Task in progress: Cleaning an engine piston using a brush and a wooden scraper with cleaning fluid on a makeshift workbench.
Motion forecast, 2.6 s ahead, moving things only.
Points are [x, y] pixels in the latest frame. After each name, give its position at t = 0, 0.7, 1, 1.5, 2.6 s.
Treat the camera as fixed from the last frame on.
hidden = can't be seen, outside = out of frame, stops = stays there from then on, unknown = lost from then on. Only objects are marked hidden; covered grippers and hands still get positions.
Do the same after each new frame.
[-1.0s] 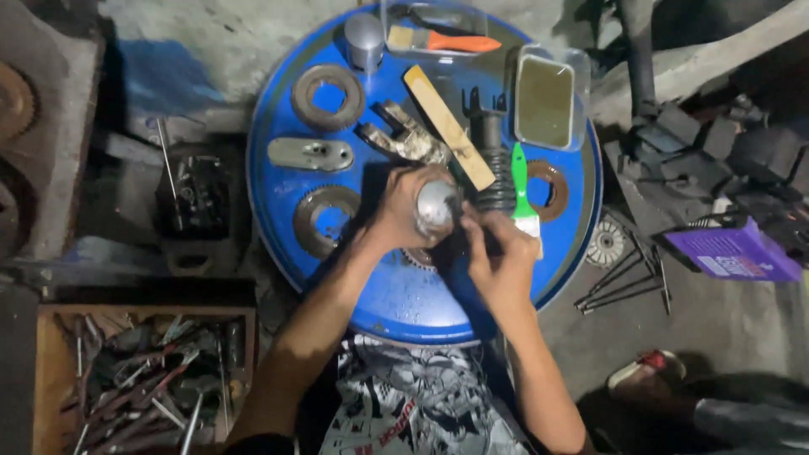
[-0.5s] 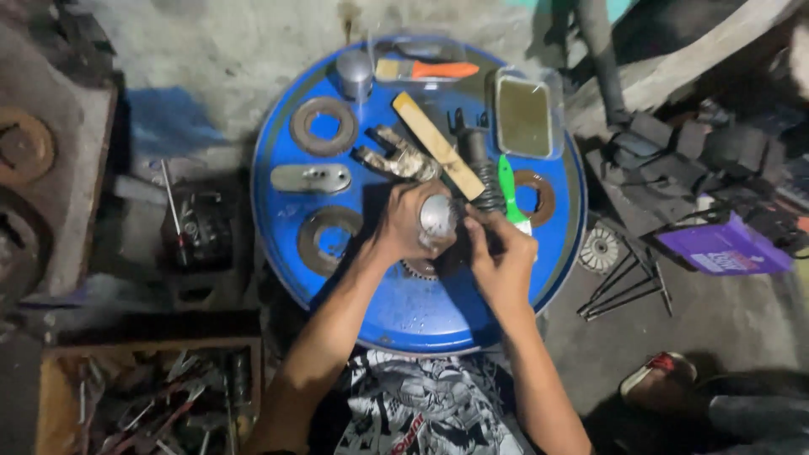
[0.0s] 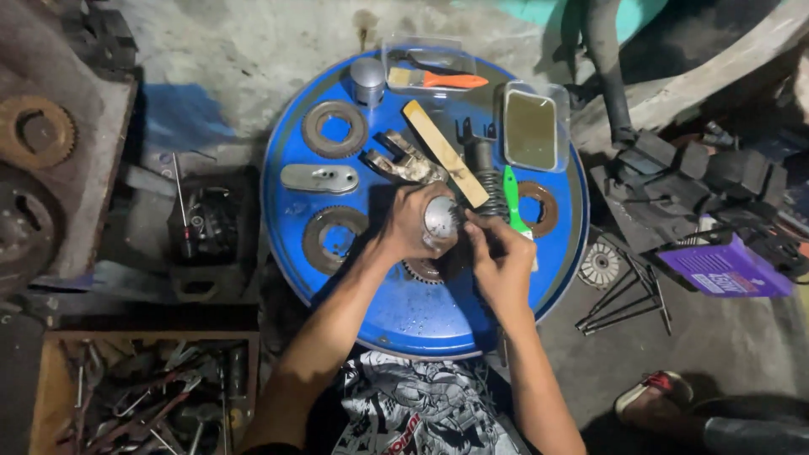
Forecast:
small black brush: [466, 219] [468, 216] [466, 226] [465, 233] [458, 237]

